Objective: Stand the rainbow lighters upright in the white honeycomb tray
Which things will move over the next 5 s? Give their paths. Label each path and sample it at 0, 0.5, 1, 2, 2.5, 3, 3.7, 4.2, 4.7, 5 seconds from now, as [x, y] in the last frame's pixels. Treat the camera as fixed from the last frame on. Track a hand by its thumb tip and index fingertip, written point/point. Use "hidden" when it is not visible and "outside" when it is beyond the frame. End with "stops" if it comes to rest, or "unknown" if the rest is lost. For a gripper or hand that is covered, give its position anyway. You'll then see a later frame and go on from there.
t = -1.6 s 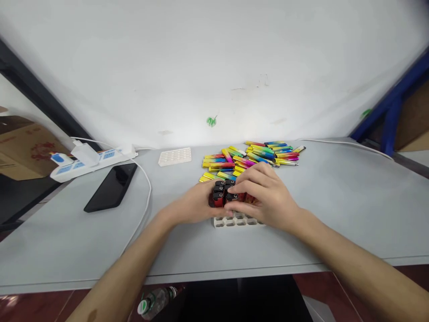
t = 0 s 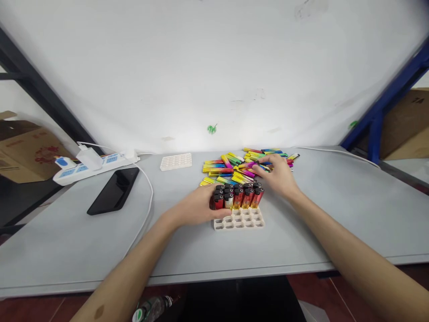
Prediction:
magenta and gold lighter: [253, 168] [273, 165] [273, 167] [271, 167] [270, 169] [240, 199] stops
silver and gold lighter: [246, 177] [246, 177] [246, 177] [246, 177] [246, 177] [246, 177] [246, 177] [250, 177] [269, 171] [274, 169]
left hand: [232, 212]/[228, 197] [234, 212]/[229, 197] [234, 213]/[229, 197] [232, 212]/[229, 196] [237, 210]/[231, 178] [238, 211]/[233, 179] [238, 208]/[233, 172] stops
right hand: [253, 165]/[258, 164] [273, 150]/[265, 159] [271, 152]/[273, 173] [270, 153]/[268, 172] [276, 159]/[272, 163] [237, 201]/[239, 192] [253, 174]/[254, 174] [256, 183]/[256, 181] [262, 157]/[264, 162] [273, 150]/[262, 168]

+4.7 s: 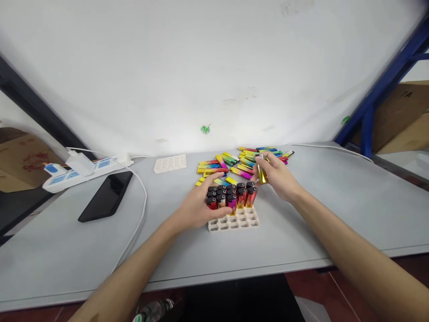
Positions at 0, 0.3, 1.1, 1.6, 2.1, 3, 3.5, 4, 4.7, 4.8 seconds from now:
silver and gold lighter: [261, 171] [266, 168] [267, 167] [266, 168] [264, 168] [241, 201] [240, 201] [243, 204] stops
left hand: [232, 209]/[226, 175] [232, 210]/[226, 175] [233, 210]/[228, 176] [232, 209]/[228, 177] [232, 210]/[230, 178] [235, 205]/[239, 197] [234, 204]/[238, 196] [233, 205]/[238, 194] [233, 206]/[242, 197] [233, 206]/[242, 196]
right hand: [255, 157]/[258, 162] [266, 149]/[256, 167] [263, 157]/[270, 174] [261, 157]/[267, 175] [262, 151]/[258, 167] [239, 200]/[241, 192] [240, 214]/[242, 203] [246, 174]/[246, 177] [247, 178]/[249, 174] [247, 177]/[250, 174]

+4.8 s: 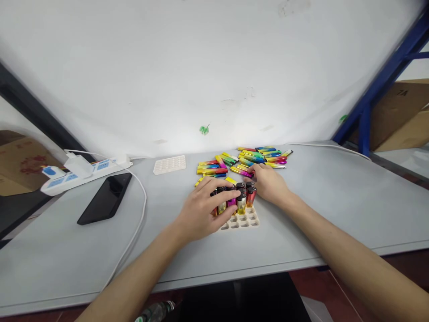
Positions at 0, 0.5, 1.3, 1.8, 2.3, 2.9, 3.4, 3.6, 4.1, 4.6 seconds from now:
magenta and gold lighter: [244, 173] [248, 169] [262, 165] [262, 166] [267, 164] [264, 167] [261, 175] [261, 176] [253, 198] [253, 200]
right hand: [246, 177]/[249, 174] [249, 171]/[253, 171] [259, 150]/[257, 161] [262, 150]/[257, 173] [266, 151]/[269, 172] [263, 155]/[265, 175] [252, 157]/[255, 175] [257, 158]/[269, 173] [249, 194]/[255, 190] [251, 202]/[259, 190]

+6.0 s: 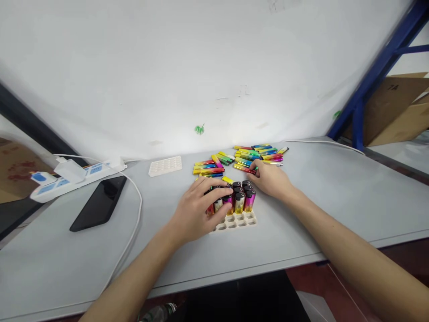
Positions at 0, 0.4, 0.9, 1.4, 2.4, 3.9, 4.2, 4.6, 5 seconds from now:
red and gold lighter: [243, 168] [243, 168] [243, 168] [245, 169] [256, 162] [260, 167] [256, 166] [254, 173] [253, 174]
left hand: [227, 204]/[234, 194] [226, 204]/[234, 193] [227, 203]/[234, 193] [227, 203]/[235, 193] [227, 203]/[234, 193] [227, 204]/[235, 193] [227, 204]/[235, 193] [227, 204]/[234, 192] [218, 215]/[220, 177]
right hand: [250, 174]/[253, 171] [250, 174]/[254, 170] [249, 174]/[255, 174] [250, 174]/[255, 174] [257, 153]/[250, 164] [256, 157]/[261, 173] [255, 152]/[253, 173] [249, 155]/[251, 168] [259, 155]/[262, 162]

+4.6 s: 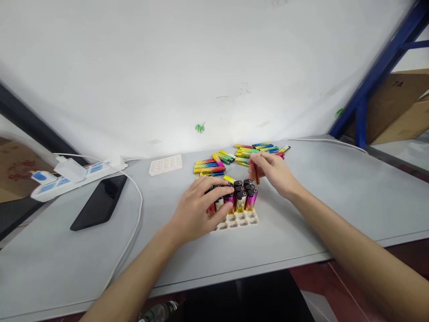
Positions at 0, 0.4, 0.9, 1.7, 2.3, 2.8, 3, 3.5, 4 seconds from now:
red and gold lighter: [255, 172] [256, 173] [208, 209] [207, 210] [207, 204] stops
silver and gold lighter: hidden hidden [273, 162] [273, 162] [273, 162] [273, 162] [275, 160] [279, 153] [280, 153]
left hand: [227, 203]/[235, 191] [219, 214]/[220, 176] [212, 219]/[216, 206] [219, 228]/[220, 206] [219, 219]/[217, 201] [216, 211]/[212, 197] [218, 212]/[212, 197] stops
right hand: [250, 154]/[251, 167] [260, 154]/[263, 161] [210, 214]/[218, 205] [203, 220]/[215, 212] [234, 183]/[231, 185] [272, 164]/[276, 158] [273, 164]/[277, 159] [270, 155]/[272, 155] [274, 143]/[270, 152]

